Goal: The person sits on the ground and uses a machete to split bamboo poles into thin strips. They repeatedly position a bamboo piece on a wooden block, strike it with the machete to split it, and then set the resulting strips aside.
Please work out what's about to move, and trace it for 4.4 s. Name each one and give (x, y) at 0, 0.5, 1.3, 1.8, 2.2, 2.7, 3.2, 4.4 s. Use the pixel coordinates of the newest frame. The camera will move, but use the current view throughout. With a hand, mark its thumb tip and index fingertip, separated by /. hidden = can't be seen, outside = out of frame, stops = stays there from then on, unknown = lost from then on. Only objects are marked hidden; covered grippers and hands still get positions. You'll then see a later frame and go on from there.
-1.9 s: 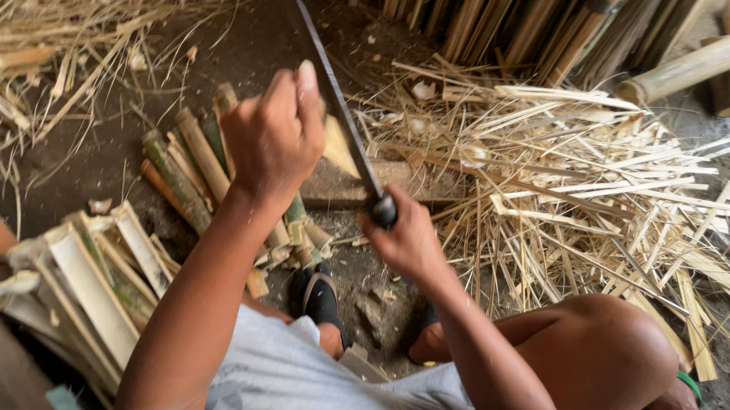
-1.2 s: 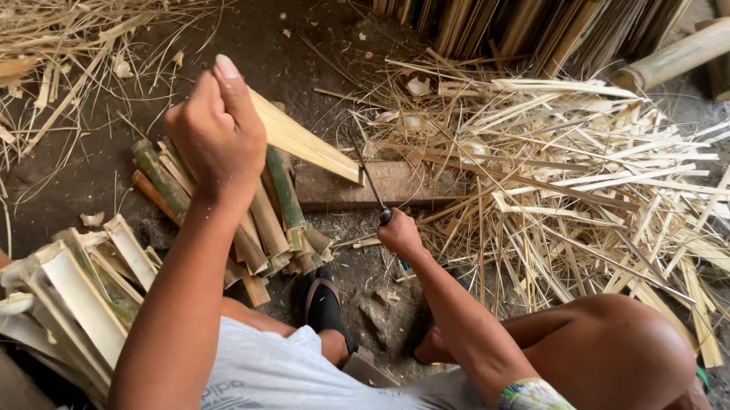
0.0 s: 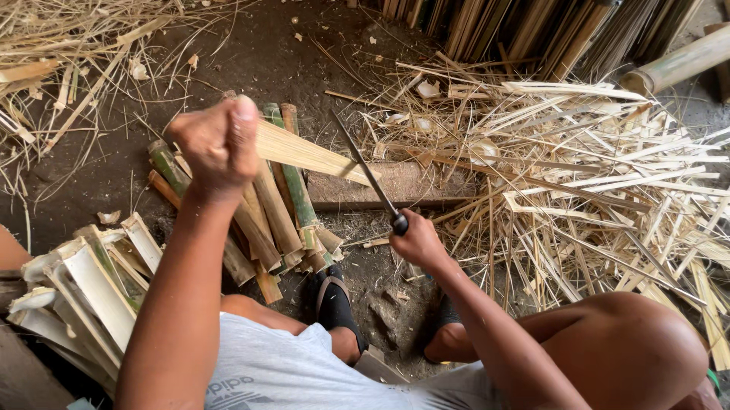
machete with black handle: (372, 180) (391, 181) (355, 169) (350, 166) (377, 195) (356, 130) (375, 186) (412, 207)
flat tan bamboo slat: (299, 151) (293, 145) (324, 143) (328, 138) (317, 130) (340, 121) (300, 116) (313, 87)
left hand: (239, 108)/(242, 144) (207, 89)/(226, 121) (306, 100)/(285, 94) (297, 91)/(277, 92) (272, 63)/(253, 75) (327, 71)/(297, 83) (261, 34)/(242, 51) (345, 128)/(349, 110)
right hand: (395, 236)/(394, 226) (412, 222)/(414, 219) (374, 247)/(385, 235) (378, 244)/(386, 240) (398, 247)/(399, 244) (373, 233)/(379, 220) (379, 233)/(381, 229) (411, 249)/(418, 245)

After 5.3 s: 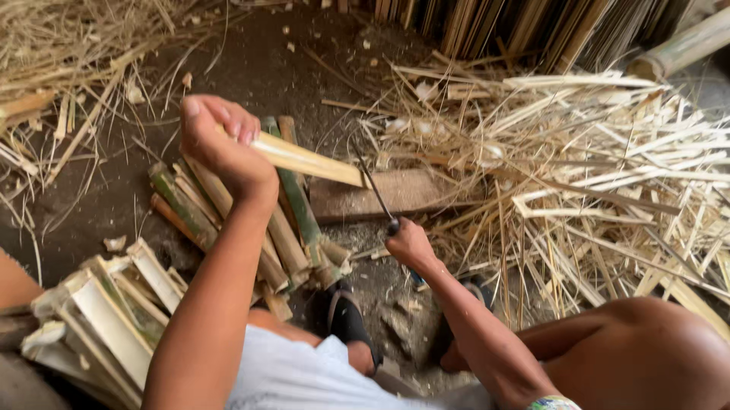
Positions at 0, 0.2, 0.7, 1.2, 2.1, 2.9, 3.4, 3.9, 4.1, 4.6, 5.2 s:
machete with black handle: (378, 196) (315, 183) (340, 171) (351, 182) (401, 205) (360, 170) (371, 182) (402, 204) (466, 197) (394, 205) (367, 231)
flat tan bamboo slat: (294, 157) (304, 149) (295, 144) (293, 152) (279, 140) (294, 135) (289, 127) (318, 122) (307, 92) (224, 148) (132, 230)
left hand: (184, 102)/(219, 122) (188, 88)/(222, 108) (198, 78)/(258, 105) (201, 88)/(255, 123) (191, 78)/(241, 93) (287, 76)/(261, 72) (266, 51)/(212, 31) (292, 49)/(253, 33) (351, 129)/(322, 108) (209, 124)/(208, 132) (246, 243)/(234, 243)
right hand: (393, 235)/(395, 228) (356, 250)/(360, 242) (370, 242)/(377, 233) (378, 251)/(386, 242) (414, 247)/(419, 245) (380, 246)/(386, 237) (391, 237)/(396, 233) (412, 251)/(415, 247) (445, 241)/(450, 238) (395, 250)/(401, 248) (375, 273)/(382, 269)

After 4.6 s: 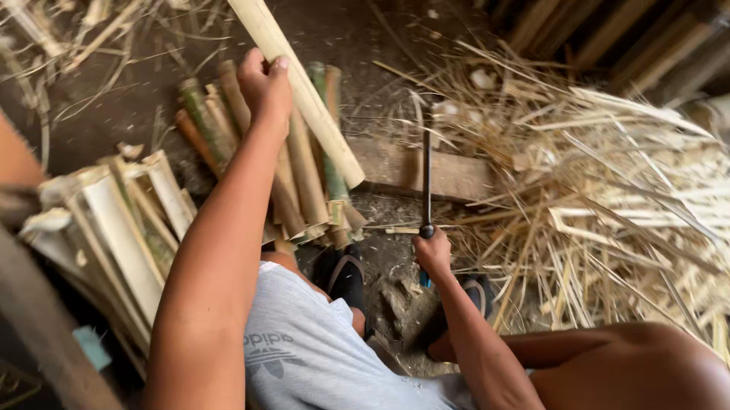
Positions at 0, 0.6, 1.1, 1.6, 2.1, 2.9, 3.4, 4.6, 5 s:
machete with black handle: (427, 191) (393, 209) (251, 189) (160, 252) (225, 172) (275, 212) (259, 211) (408, 186) (410, 175)
flat tan bamboo slat: (297, 82) (206, 125) stops
curved bamboo piece with white inside: hidden hidden hidden (183, 324) (162, 257) (203, 235) (193, 246) (359, 135) (371, 111)
left hand: (280, 55)/(276, 63) (269, 189)/(256, 185) (216, 213)/(207, 203) (166, 292)/(124, 299) (171, 271)/(189, 264) (215, 252)/(223, 254) (211, 270)/(213, 259) (295, 111)/(291, 66) (410, 94)/(390, 62)
right hand: (415, 235)/(420, 235) (390, 251)/(397, 249) (306, 236)/(311, 224) (228, 272)/(234, 256) (273, 218)/(280, 203) (335, 233)/(334, 223) (309, 189)/(299, 177) (415, 228)/(421, 224) (404, 220)/(410, 216)

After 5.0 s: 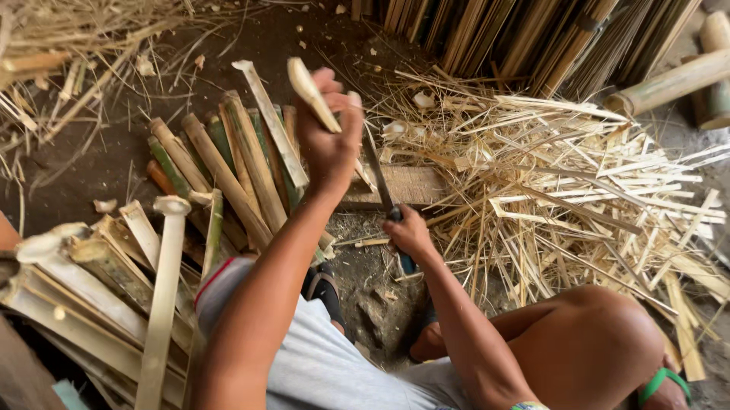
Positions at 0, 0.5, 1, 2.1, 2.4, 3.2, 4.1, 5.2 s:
machete with black handle: (381, 182) (467, 104) (453, 112) (423, 117) (427, 120) (467, 62) (385, 184) (367, 188)
curved bamboo piece with white inside: (327, 117) (413, 155) (412, 161) (407, 163) (409, 153) (418, 117) (396, 142) (320, 91)
left hand: (357, 100)/(337, 76) (419, 177)/(412, 161) (422, 180)/(413, 159) (417, 174)/(400, 149) (413, 172)/(397, 152) unknown
right hand: (381, 223)/(388, 220) (461, 222)/(466, 198) (453, 231)/(456, 213) (442, 211)/(465, 193) (439, 217)/(463, 199) (492, 180)/(508, 152) (404, 217)/(409, 214) (363, 215)/(376, 210)

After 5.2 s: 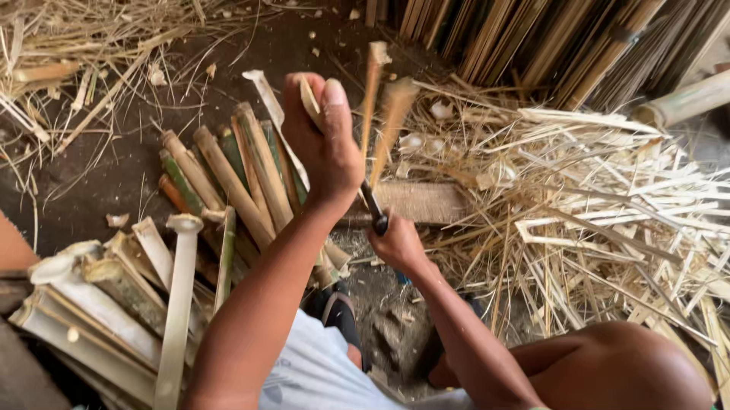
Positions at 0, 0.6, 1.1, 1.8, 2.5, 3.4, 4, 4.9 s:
machete with black handle: (371, 199) (375, 164) (387, 152) (454, 192) (340, 153) (391, 193) (355, 168) (398, 197)
curved bamboo piece with white inside: (322, 123) (314, 102) (324, 98) (356, 122) (338, 148) (289, 135) (315, 140) (295, 122)
left hand: (328, 79)/(329, 101) (317, 57)/(324, 78) (331, 56)/(336, 72) (322, 50)/(353, 50) (270, 92)/(280, 122) (180, 72)/(217, 100) (240, 76)/(263, 109) (198, 50)/(229, 55)
right hand: (368, 228)/(381, 221) (380, 223)/(386, 222) (382, 219)/(389, 219) (441, 233)/(444, 235) (366, 251)/(376, 240) (394, 229)/(400, 224) (380, 260)/(393, 255) (414, 249)/(420, 242)

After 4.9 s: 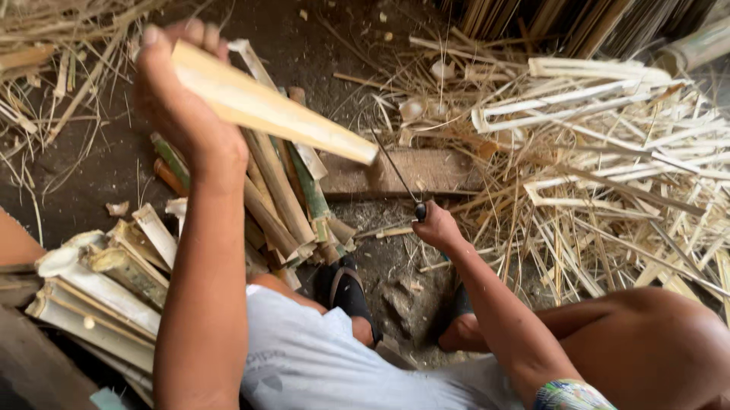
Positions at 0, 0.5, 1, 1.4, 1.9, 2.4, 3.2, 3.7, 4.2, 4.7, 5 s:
machete with black handle: (399, 177) (342, 138) (376, 170) (380, 169) (369, 131) (383, 165) (391, 154) (429, 185) (334, 170) (332, 172) (398, 192)
curved bamboo piece with white inside: (274, 110) (331, 121) (312, 118) (309, 101) (335, 118) (316, 115) (429, 236) (317, 75) (298, 132) (292, 127) (291, 121)
left hand: (154, 39)/(191, 41) (298, 84)/(283, 67) (255, 52)/(249, 47) (261, 46)/(258, 41) (341, 90)/(299, 93) (276, 45)/(248, 62) (397, 168)/(401, 181) (361, 108)/(362, 84) (238, 85)/(258, 99) (226, 80)/(244, 95) (211, 61)/(244, 71)
right hand: (418, 229)/(423, 221) (384, 250)/(395, 242) (393, 238)/(399, 235) (399, 231)/(405, 226) (388, 235)/(398, 223) (397, 223)/(400, 222) (408, 233)/(411, 222) (428, 235)/(433, 232) (371, 235)/(376, 229) (371, 238)/(376, 229) (411, 237)/(414, 229)

